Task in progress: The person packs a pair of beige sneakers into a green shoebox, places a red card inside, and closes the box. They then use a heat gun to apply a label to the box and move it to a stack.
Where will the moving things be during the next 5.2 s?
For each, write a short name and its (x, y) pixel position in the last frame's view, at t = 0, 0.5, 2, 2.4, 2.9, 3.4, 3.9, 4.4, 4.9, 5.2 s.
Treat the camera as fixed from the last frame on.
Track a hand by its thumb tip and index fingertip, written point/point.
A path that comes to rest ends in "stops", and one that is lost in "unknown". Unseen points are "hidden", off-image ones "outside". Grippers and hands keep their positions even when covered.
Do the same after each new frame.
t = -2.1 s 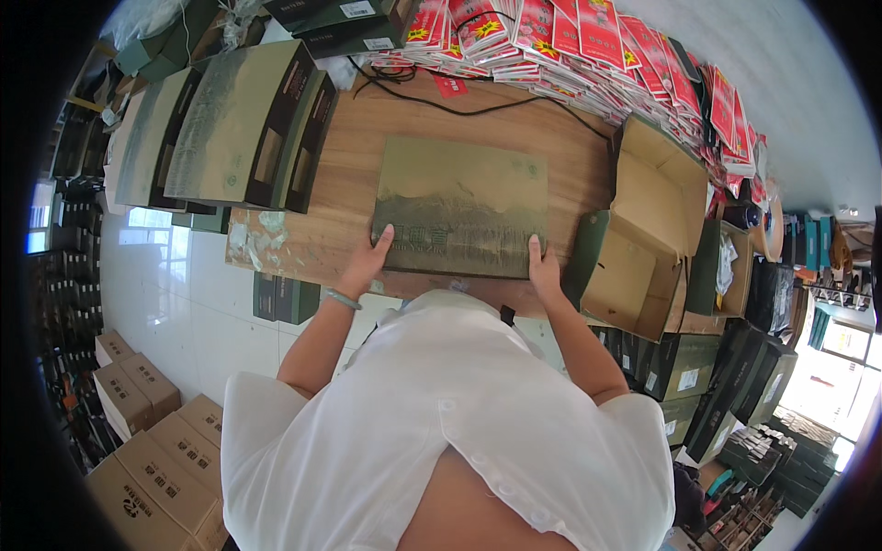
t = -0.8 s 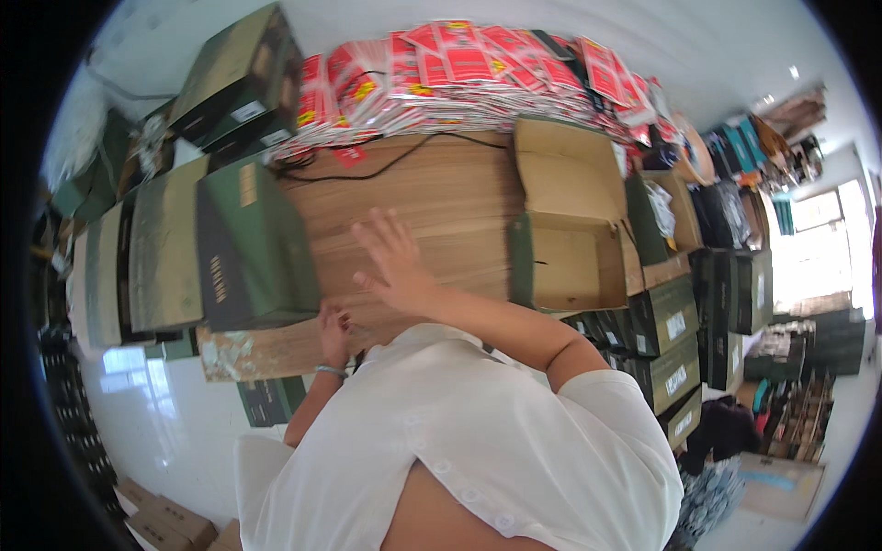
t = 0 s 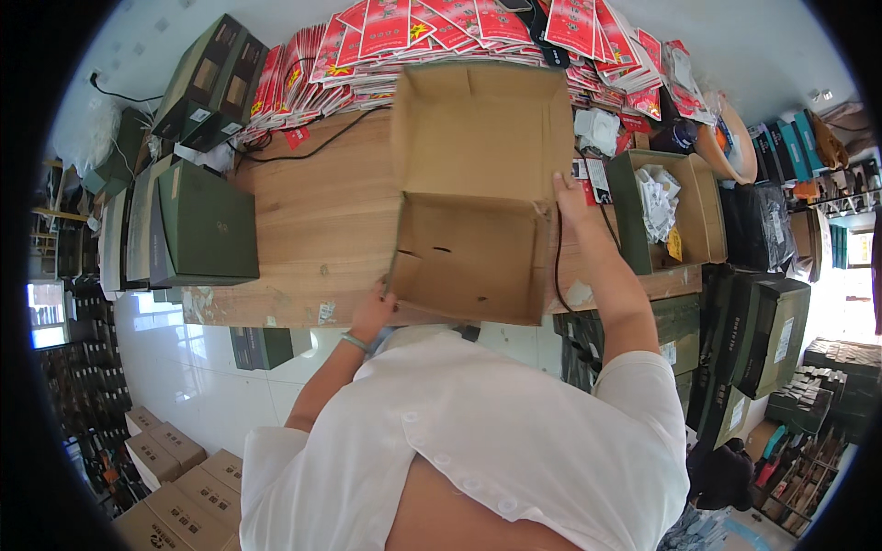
worn green shoebox with tape: (477, 200) (434, 227) (355, 209) (362, 229) (364, 171) (376, 193) stops
black hair dryer (heat gun): hidden (536, 116) (542, 118) (533, 124) (572, 140) (537, 155) (539, 162) (546, 173) (540, 191) (548, 193)
left hand: (395, 295)/(381, 278) (322, 253)/(333, 252) (371, 295)/(337, 203) (378, 288)/(361, 216) (388, 208)/(361, 148) (391, 214)/(344, 166) (395, 223)/(345, 174) (391, 219)/(338, 171) stops
right hand: (554, 172)/(554, 168) (545, 241)/(551, 236) (540, 162)/(560, 152) (529, 151)/(529, 155) (586, 200)/(579, 200) (550, 230)/(566, 197) (554, 234)/(570, 204) (548, 244)/(569, 209) (551, 264)/(567, 225) (554, 260)/(574, 221)

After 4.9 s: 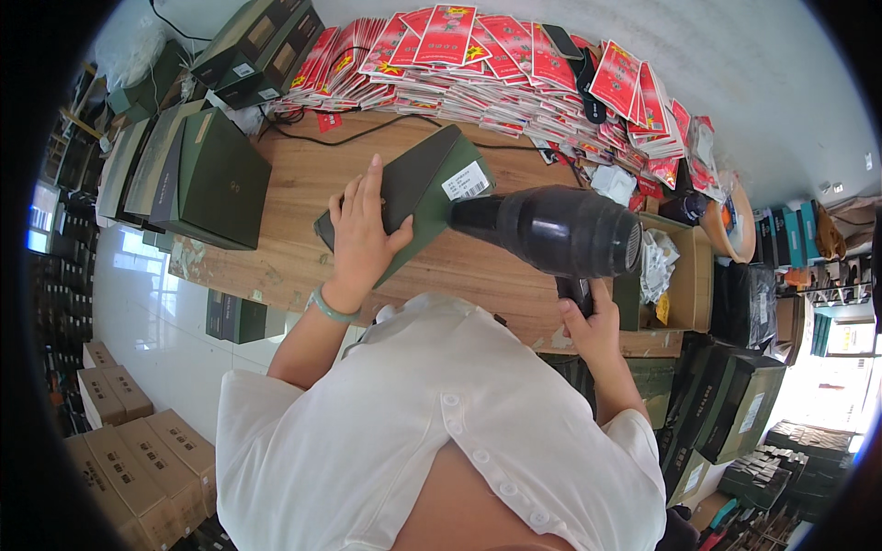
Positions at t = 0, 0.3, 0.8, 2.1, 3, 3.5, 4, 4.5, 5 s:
black hair dryer (heat gun): (560, 231) (566, 234) (567, 230) (560, 192) (547, 211) (546, 228) (538, 229) (543, 240) (568, 211)
right hand: (553, 301)/(574, 268) (556, 298)/(581, 266) (559, 292)/(582, 258) (552, 267)/(582, 226) (535, 282)/(561, 247) (537, 298)/(562, 263) (531, 300)/(552, 265) (538, 307)/(555, 278) (560, 281)/(584, 249)

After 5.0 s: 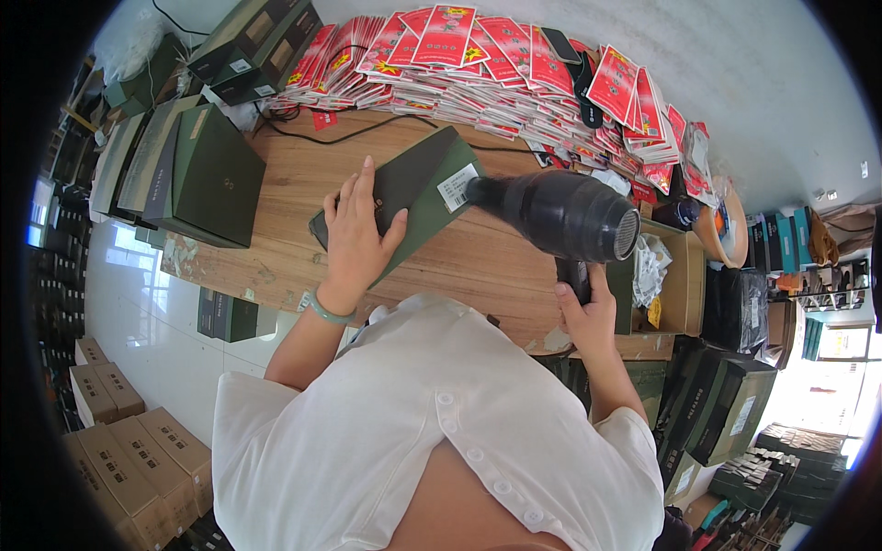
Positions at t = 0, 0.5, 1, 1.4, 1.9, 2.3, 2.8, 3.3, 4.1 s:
black hair dryer (heat gun): (564, 216) (565, 188) (557, 183) (537, 196) (543, 219) (551, 235) (566, 201) (548, 183) (547, 219)
left hand: (402, 216)/(368, 161) (401, 215)/(367, 160) (400, 214)/(365, 160) (399, 213)/(365, 159) (400, 213)/(366, 159) (399, 212)/(365, 158) (399, 212)/(365, 159) (397, 212)/(363, 160) (380, 201)/(356, 157)
right hand: (555, 285)/(579, 253) (556, 263)/(572, 244) (548, 256)/(572, 227) (531, 276)/(555, 239) (533, 291)/(558, 257) (539, 304)/(568, 266) (556, 274)/(573, 254) (541, 260)/(564, 230) (534, 291)/(553, 268)

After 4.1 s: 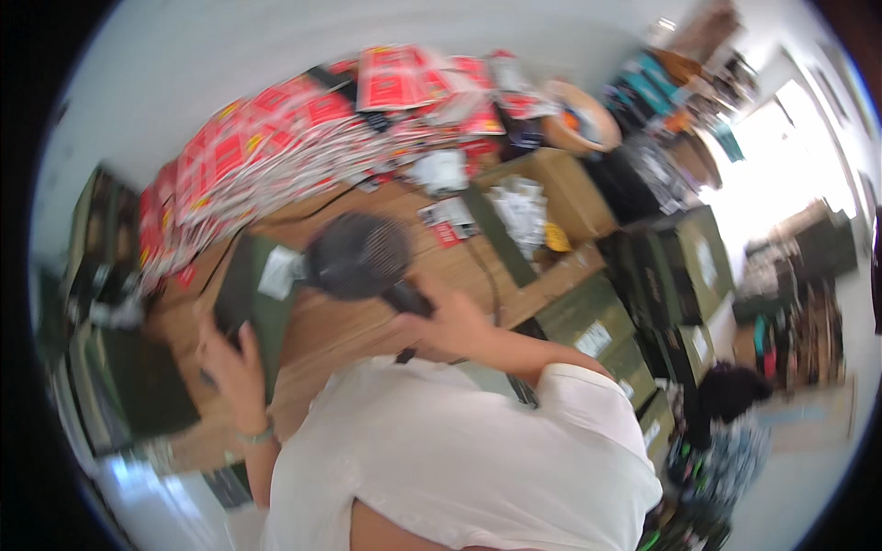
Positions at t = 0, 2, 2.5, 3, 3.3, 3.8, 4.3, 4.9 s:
worn green shoebox with tape: (255, 310) (277, 332) (281, 335) stops
black hair dryer (heat gun): (358, 258) (423, 228) stops
white barcode label: (280, 273) (280, 273) (280, 273) (322, 317) stops
left hand: (242, 328)/(203, 307) (302, 383)/(269, 326) (304, 393)/(295, 338) (312, 396)/(302, 342) (315, 393)/(303, 345) stops
right hand: (394, 322)/(404, 288) (428, 242)/(430, 261) (349, 289)/(344, 274) (335, 290)/(328, 278) (339, 290)/(326, 280) (342, 288)/(335, 276) (343, 296)/(341, 289) (355, 304)/(346, 289)

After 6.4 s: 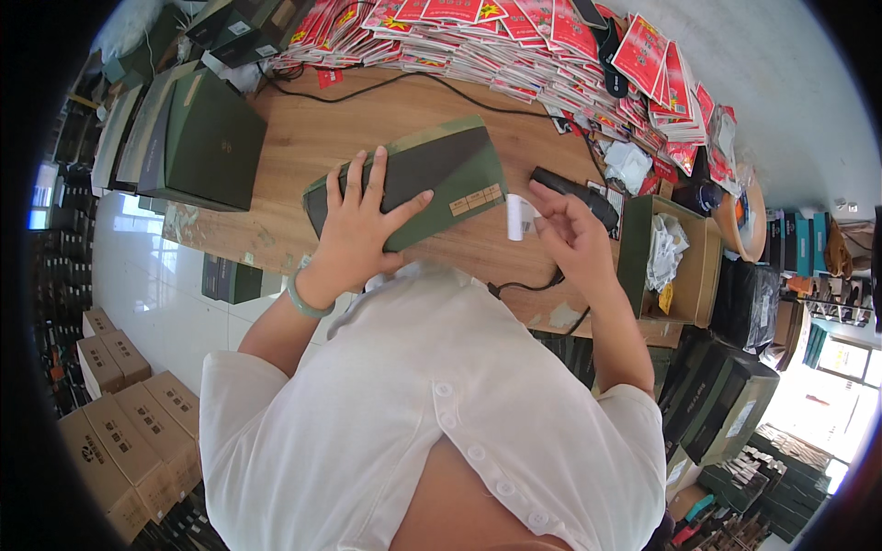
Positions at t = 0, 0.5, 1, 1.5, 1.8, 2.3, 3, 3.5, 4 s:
green shoebox: (204, 142) (204, 142) (197, 146) (202, 145) (238, 146) (363, 221) stops
worn green shoebox with tape: (407, 186) (473, 91) stops
white barcode label: (520, 216) (550, 237) (571, 249) (500, 211) (497, 217) (456, 230) (444, 234) (441, 238) (432, 235)
left hand: (395, 250)/(430, 194) (480, 99)/(495, 42) (232, 92)/(188, 72) (197, 157)/(170, 119) (229, 193)/(218, 124) (333, 282)/(348, 211) (363, 286)/(396, 239) (366, 288)/(401, 253) (364, 276)/(394, 239)
right hand: (539, 225)/(541, 214) (549, 236)/(550, 226) (562, 256)/(570, 245) (473, 218)/(482, 207) (468, 215)/(480, 203) (412, 230)/(450, 226) (402, 228)/(437, 224) (411, 230)/(441, 230) (412, 221)/(439, 225)

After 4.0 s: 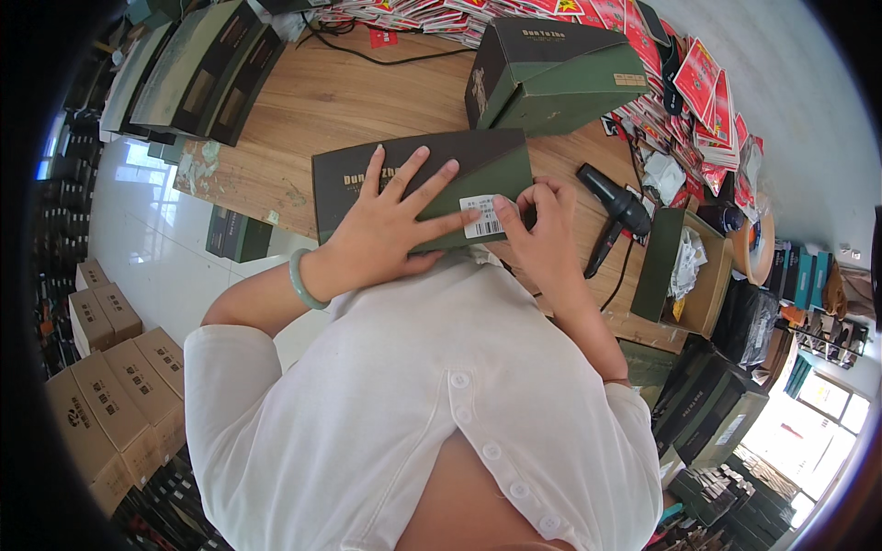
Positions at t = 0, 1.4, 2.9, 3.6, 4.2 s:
green shoebox: (423, 191) (421, 195) (370, 195) (315, 139) (147, 99)
white barcode label: (482, 216) hidden (442, 211) stops
left hand: (431, 254)/(476, 220) (409, 206)/(411, 176) (294, 226)/(314, 218) (253, 158)/(276, 150) (244, 182)/(229, 199)
right hand: (497, 204)/(519, 212) (428, 193)/(484, 109) (494, 142)/(429, 137) (372, 126)/(367, 122) (178, 40)/(198, 32)

